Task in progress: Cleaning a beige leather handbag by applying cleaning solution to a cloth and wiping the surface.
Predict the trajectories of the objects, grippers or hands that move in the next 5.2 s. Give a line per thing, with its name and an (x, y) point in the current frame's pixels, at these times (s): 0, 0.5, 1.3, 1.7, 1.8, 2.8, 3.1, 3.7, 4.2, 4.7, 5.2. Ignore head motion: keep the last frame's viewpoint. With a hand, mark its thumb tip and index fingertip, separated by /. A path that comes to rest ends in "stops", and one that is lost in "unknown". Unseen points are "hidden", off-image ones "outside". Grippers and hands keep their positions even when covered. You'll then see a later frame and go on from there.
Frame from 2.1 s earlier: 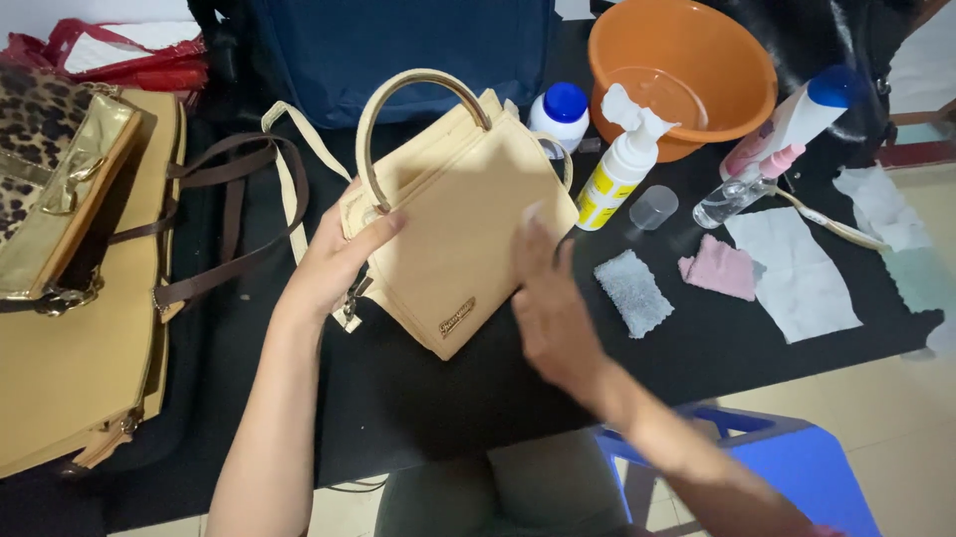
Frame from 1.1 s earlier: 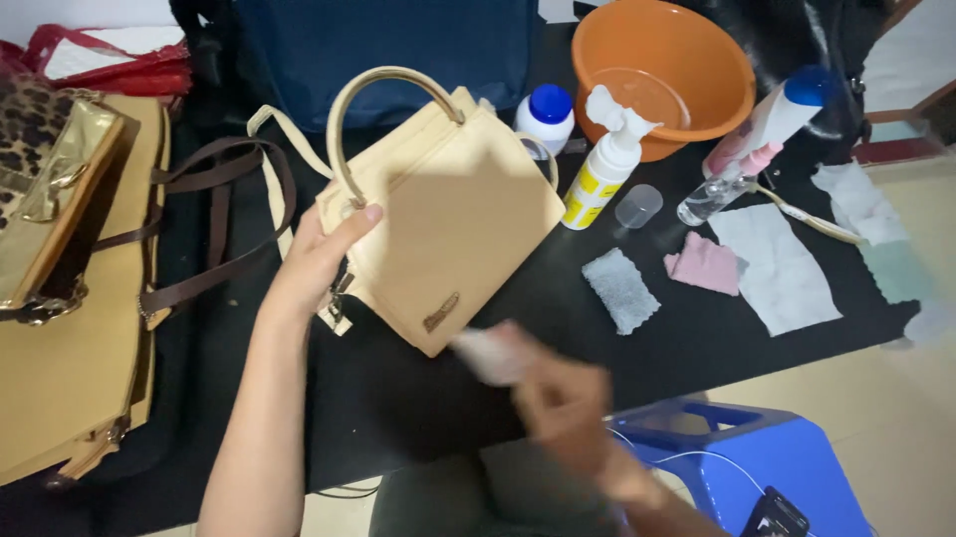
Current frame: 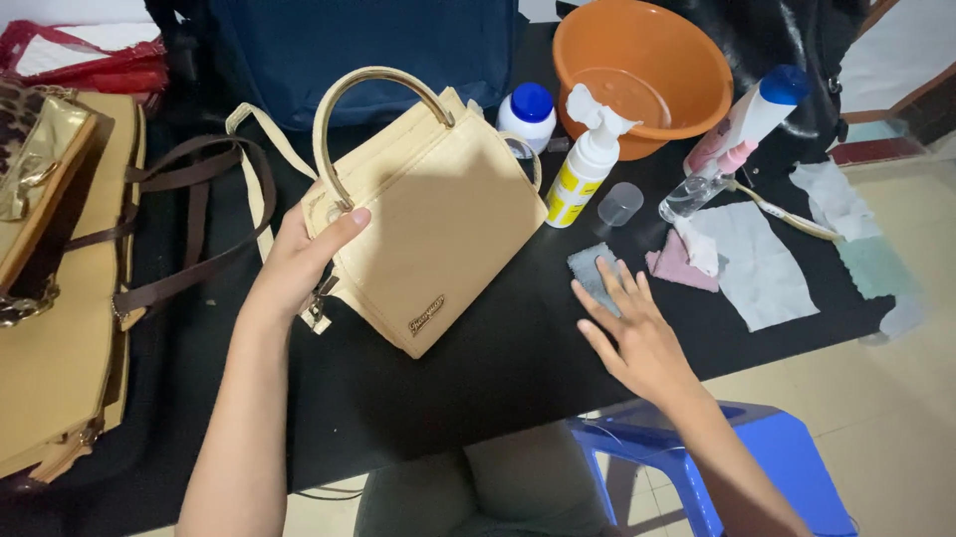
beige leather handbag: (430, 224) (426, 223) (421, 216) (421, 217) (422, 217) (412, 210) (420, 211) (408, 228) (418, 226) stops
gray cleaning cloth: (597, 277) (526, 263) (418, 304) (379, 365) (413, 286) (339, 244) (368, 279) (475, 129) (444, 142) (376, 218) (423, 233)
left hand: (366, 211)/(360, 171) (383, 232)/(351, 153) (369, 211)/(342, 154) (335, 185)/(346, 157) (322, 173)/(333, 142) (304, 174)/(327, 151) (306, 181)/(326, 157) (308, 162)/(329, 140) (314, 176)/(343, 141) (314, 175)/(335, 135) (367, 209)/(360, 158)
right hand: (580, 322)/(568, 287) (541, 287)/(520, 267) (399, 386)/(387, 329) (424, 350)/(393, 347) (462, 301)/(450, 337) (330, 323)/(307, 271) (360, 347)/(337, 313) (503, 209)/(495, 186) (409, 224)/(413, 144) (353, 316)/(340, 233) (418, 318)/(399, 254)

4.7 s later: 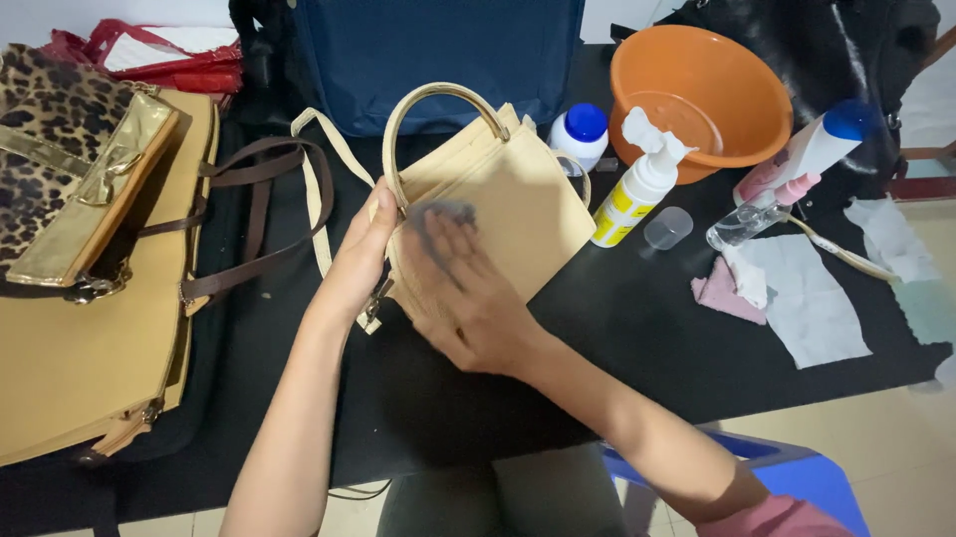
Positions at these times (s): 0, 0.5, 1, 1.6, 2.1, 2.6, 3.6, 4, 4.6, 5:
gray cleaning cloth: (442, 228) (483, 245) (517, 162) (563, 167) (461, 242) (528, 229) (451, 259) (474, 311) (563, 165) (462, 263)
left hand: (393, 184)/(408, 146) (434, 219)/(430, 169) (428, 210)/(432, 168) (427, 211)/(436, 173) (424, 207)/(432, 166) (432, 213)/(433, 168) (433, 224)/(414, 161) (440, 234)/(424, 168) (437, 225)/(419, 162) (423, 220)/(406, 164)
right hand: (410, 321)/(405, 239) (469, 328)/(456, 264) (470, 234)/(474, 170) (541, 220)/(539, 162) (434, 331)/(428, 252) (513, 304)/(500, 242) (454, 343)/(414, 295) (504, 382)/(452, 356) (538, 220)/(532, 165) (462, 366)/(431, 294)

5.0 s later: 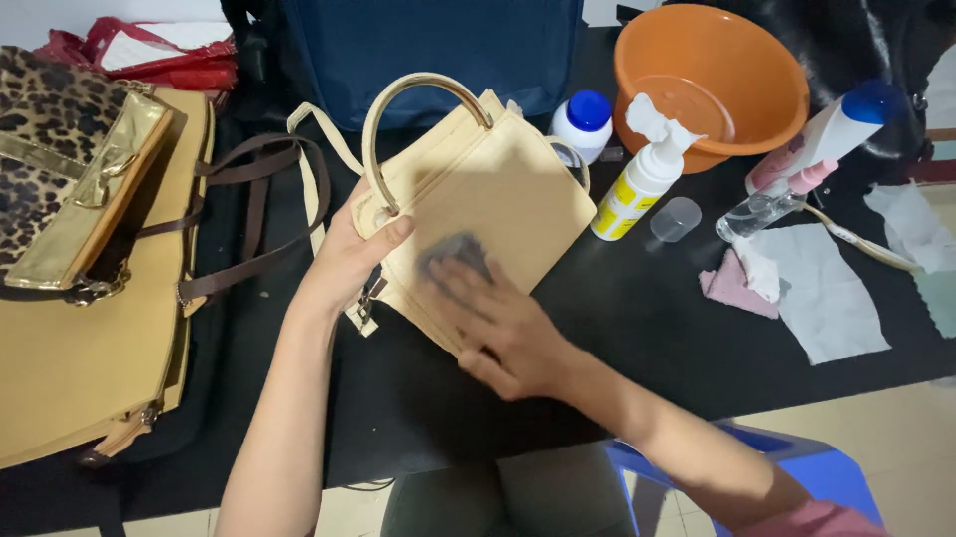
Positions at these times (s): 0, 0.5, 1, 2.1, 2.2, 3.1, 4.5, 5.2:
beige leather handbag: (472, 222) (470, 226) (466, 226) (452, 208) (453, 206) (454, 210) (456, 205) (447, 211)
gray cleaning cloth: (454, 261) (518, 260) (583, 200) (377, 227) (377, 224) (399, 237) (419, 217) (510, 119)
left hand: (415, 217)/(397, 158) (413, 209)/(395, 151) (409, 209)/(391, 150) (340, 184)/(362, 152) (341, 191)/(360, 156) (360, 170)/(365, 135) (383, 192)/(374, 147) (386, 187)/(378, 147)
right hand: (455, 367)/(423, 294) (517, 342)/(493, 287) (565, 253)/(565, 201) (353, 315)/(331, 245) (353, 305)/(333, 240) (364, 338)/(353, 253) (395, 314)/(372, 248) (492, 161)/(484, 116)

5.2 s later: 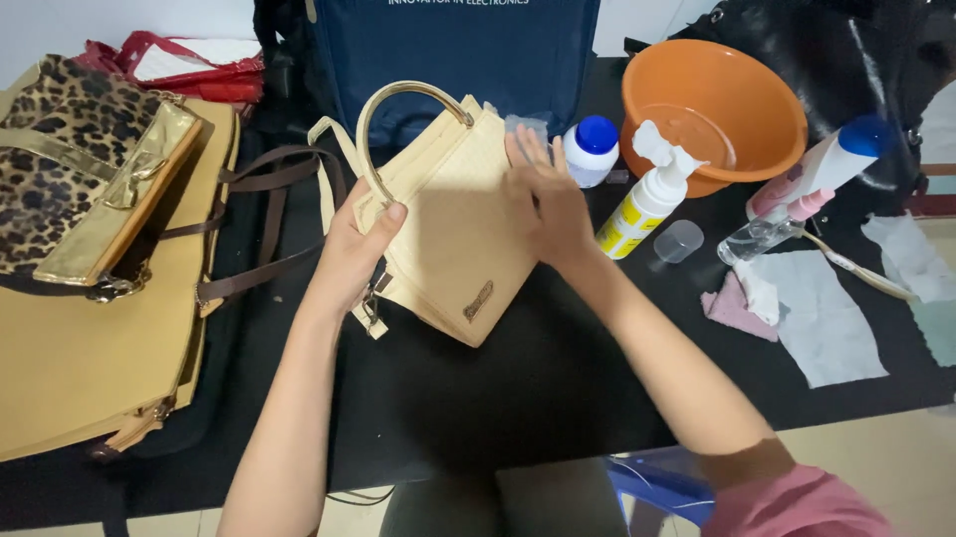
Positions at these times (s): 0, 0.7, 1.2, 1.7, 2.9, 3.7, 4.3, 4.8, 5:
gray cleaning cloth: (526, 139) (492, 221) (446, 279) (550, 165) (467, 302) (565, 209) (469, 315) (540, 131) (487, 140)
left hand: (408, 198)/(401, 160) (424, 213)/(416, 172) (438, 225)/(409, 164) (420, 216)/(400, 165) (417, 211)/(391, 163) (428, 216)/(409, 165) (421, 205)/(405, 159) (384, 188)/(397, 159) (379, 186)/(392, 152)
right hand: (508, 177)/(501, 135) (453, 284)/(458, 219) (462, 358)/(419, 315) (533, 215)/(521, 171) (468, 399)/(433, 338) (550, 255)/(542, 206) (456, 403)/(440, 337) (514, 173)/(522, 128) (449, 199)/(457, 137)

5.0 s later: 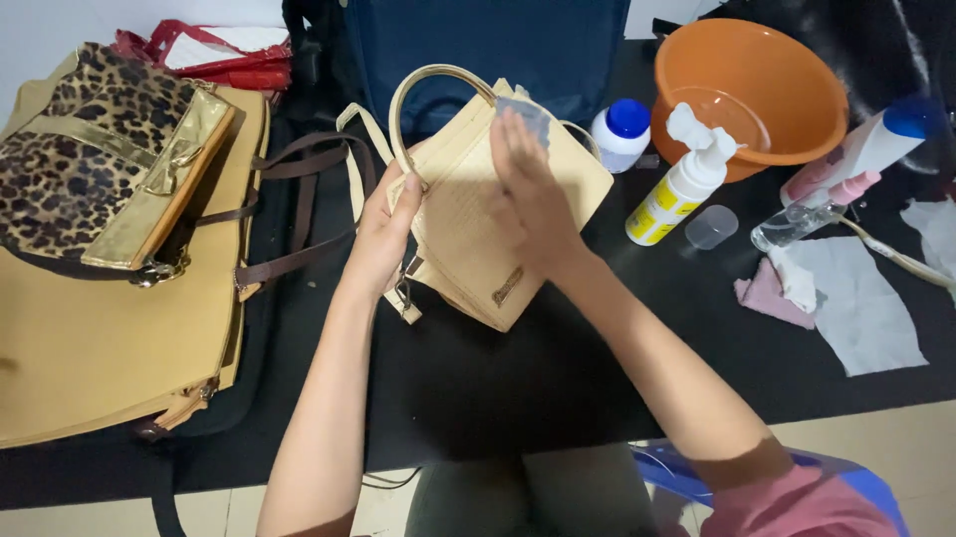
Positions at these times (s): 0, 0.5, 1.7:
gray cleaning cloth: (521, 124) (445, 209) (545, 206)
right hand: (483, 184)/(490, 121) (452, 299)/(412, 246) (565, 279)/(526, 237)

